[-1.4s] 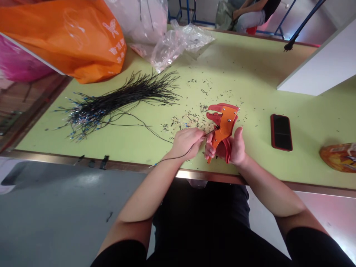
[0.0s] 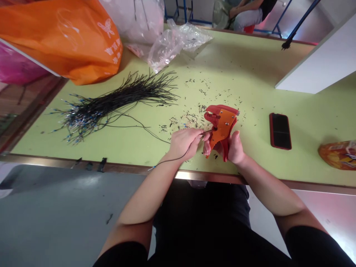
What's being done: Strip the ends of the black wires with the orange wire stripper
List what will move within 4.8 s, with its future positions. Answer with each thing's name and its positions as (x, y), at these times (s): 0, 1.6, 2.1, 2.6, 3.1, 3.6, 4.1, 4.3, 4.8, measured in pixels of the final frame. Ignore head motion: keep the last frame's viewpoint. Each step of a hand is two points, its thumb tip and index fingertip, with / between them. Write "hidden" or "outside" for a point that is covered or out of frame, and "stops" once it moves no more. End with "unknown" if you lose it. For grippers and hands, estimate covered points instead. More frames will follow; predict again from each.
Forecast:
orange wire stripper: (222, 128) (225, 125) (223, 128) (218, 128) (215, 133) stops
black wire with blue terminal: (185, 153) (181, 147) (183, 155) (183, 156) (171, 143) (171, 145) (174, 145) stops
left hand: (202, 135)/(202, 142) (196, 130)/(204, 129) (197, 133)/(205, 129) (198, 134)/(200, 139) (189, 126)/(192, 137) stops
right hand: (241, 130)/(202, 142) (239, 124)/(210, 139) (240, 130)/(201, 138) (234, 129)/(199, 140) (232, 124)/(206, 152) (224, 130)/(208, 151) (224, 131)/(207, 151) (224, 131)/(208, 151) (219, 133)/(210, 151)

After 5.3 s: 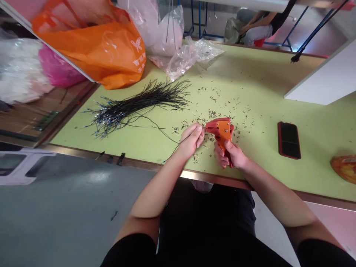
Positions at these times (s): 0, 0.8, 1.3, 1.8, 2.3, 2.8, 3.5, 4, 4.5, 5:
orange wire stripper: (223, 136) (222, 135) (220, 136) (218, 138) (222, 137) (223, 138) (224, 136) (233, 132) (224, 133) (226, 133)
black wire with blue terminal: (185, 139) (183, 137) (184, 137) (182, 138) (181, 138) (182, 138) (180, 134) (183, 145) (191, 156) (194, 159)
left hand: (202, 125)/(201, 138) (199, 122)/(201, 136) (200, 123)/(200, 137) (199, 123)/(197, 137) (198, 122)/(197, 137) (197, 122)/(198, 137) (179, 116)/(184, 133) (194, 125)/(198, 131) (205, 135)/(208, 140) (210, 140)/(210, 148)
right hand: (226, 140)/(222, 155) (232, 133)/(216, 152) (233, 131)/(210, 150) (233, 132)/(203, 145) (230, 132)/(211, 150) (232, 132)/(215, 153) (247, 133)/(222, 151) (246, 132)/(219, 141) (235, 133)/(211, 142) (235, 133)/(212, 145)

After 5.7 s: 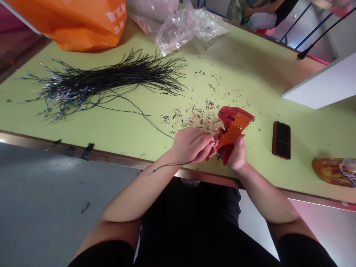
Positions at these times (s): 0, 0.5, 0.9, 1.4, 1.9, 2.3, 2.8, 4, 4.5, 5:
orange wire stripper: (233, 131) (233, 131) (233, 132) (232, 131) (232, 130) (230, 131) (226, 136) (224, 136) (224, 135) (267, 122)
black wire with blue terminal: (187, 162) (187, 163) (188, 163) (188, 162) (188, 158) (178, 130) (179, 131) (182, 137) (179, 134) (165, 122)
left hand: (211, 143)/(213, 145) (212, 144)/(213, 146) (212, 143)/(214, 146) (212, 142)/(214, 146) (208, 137)/(211, 142) (195, 116)/(198, 128) (198, 115)/(201, 128) (202, 121)/(201, 134) (200, 119)/(200, 132) (169, 103)/(176, 120)
right hand: (244, 133)/(216, 143) (243, 134)/(215, 145) (243, 134)/(214, 145) (245, 133)/(215, 149) (248, 132)/(220, 147) (250, 127)/(219, 147) (241, 134)/(214, 153) (234, 136)/(215, 154) (237, 140)/(216, 156) (289, 120)/(251, 133)

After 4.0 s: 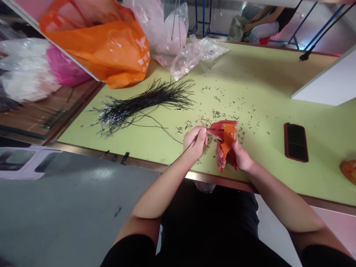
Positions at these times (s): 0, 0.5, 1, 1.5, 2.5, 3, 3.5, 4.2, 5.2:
orange wire stripper: (228, 140) (227, 139) (266, 124) (229, 136) (229, 135) (228, 136) (228, 135) (226, 135) (226, 141)
black wire with blue terminal: (192, 142) (189, 140) (178, 132) (193, 150) (199, 160) (199, 160) (199, 160) (199, 161) (191, 149)
left hand: (206, 128)/(208, 140) (204, 127)/(207, 138) (180, 117)/(187, 130) (208, 129)/(206, 137) (216, 140)/(213, 148) (219, 139)/(214, 148) (218, 139)/(215, 148) (217, 139)/(214, 146) (206, 130)/(206, 140)
right hand: (235, 139)/(222, 157) (238, 142)/(223, 158) (286, 121)/(253, 135) (242, 139)/(217, 147) (234, 137)/(216, 148) (232, 138)/(218, 150) (232, 138)/(218, 150) (232, 135)/(223, 151) (238, 138)/(219, 158)

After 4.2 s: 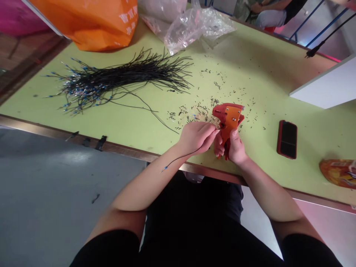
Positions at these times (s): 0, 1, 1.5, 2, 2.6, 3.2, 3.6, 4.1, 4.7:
orange wire stripper: (228, 126) (227, 133) (228, 132) (224, 134) (224, 133) (223, 134) (223, 133) (235, 130) (232, 127)
black wire with blue terminal: (194, 152) (186, 138) (187, 136) (184, 138) (181, 139) (182, 137) (183, 134) (182, 125) (195, 140)
left hand: (216, 130)/(212, 137) (207, 118)/(204, 130) (205, 117)/(205, 129) unknown
right hand: (236, 127)/(221, 144) (242, 131)/(216, 151) (240, 131)/(216, 148) (234, 135)/(212, 150) (231, 132)/(218, 152) (232, 132)/(216, 149) (231, 132)/(219, 151) (254, 129)/(231, 145) (238, 131)/(216, 136)

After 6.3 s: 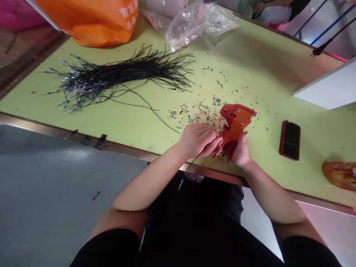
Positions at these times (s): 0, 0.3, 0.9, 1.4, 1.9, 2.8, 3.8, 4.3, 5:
orange wire stripper: (235, 128) (234, 129) (239, 128) (232, 134) (231, 134) (228, 132) (275, 121) (234, 129) (230, 129)
black wire with blue terminal: (200, 153) (200, 153) (186, 132) (185, 133) (187, 126) (184, 128) (166, 122) (189, 140) (200, 151)
left hand: (220, 137)/(212, 144) (220, 137)/(212, 144) (203, 114)/(205, 130) (207, 114)/(206, 130) (208, 112)/(208, 127) (207, 112)/(202, 128) (178, 98)/(186, 119) (205, 118)/(204, 128) (218, 131)/(208, 142)
right hand: (246, 131)/(218, 144) (248, 131)/(221, 146) (262, 125)/(227, 143) (251, 131)/(220, 150) (251, 134)/(217, 151) (239, 134)/(222, 152) (287, 117)/(256, 130) (244, 135)/(217, 139) (236, 133)/(213, 139)

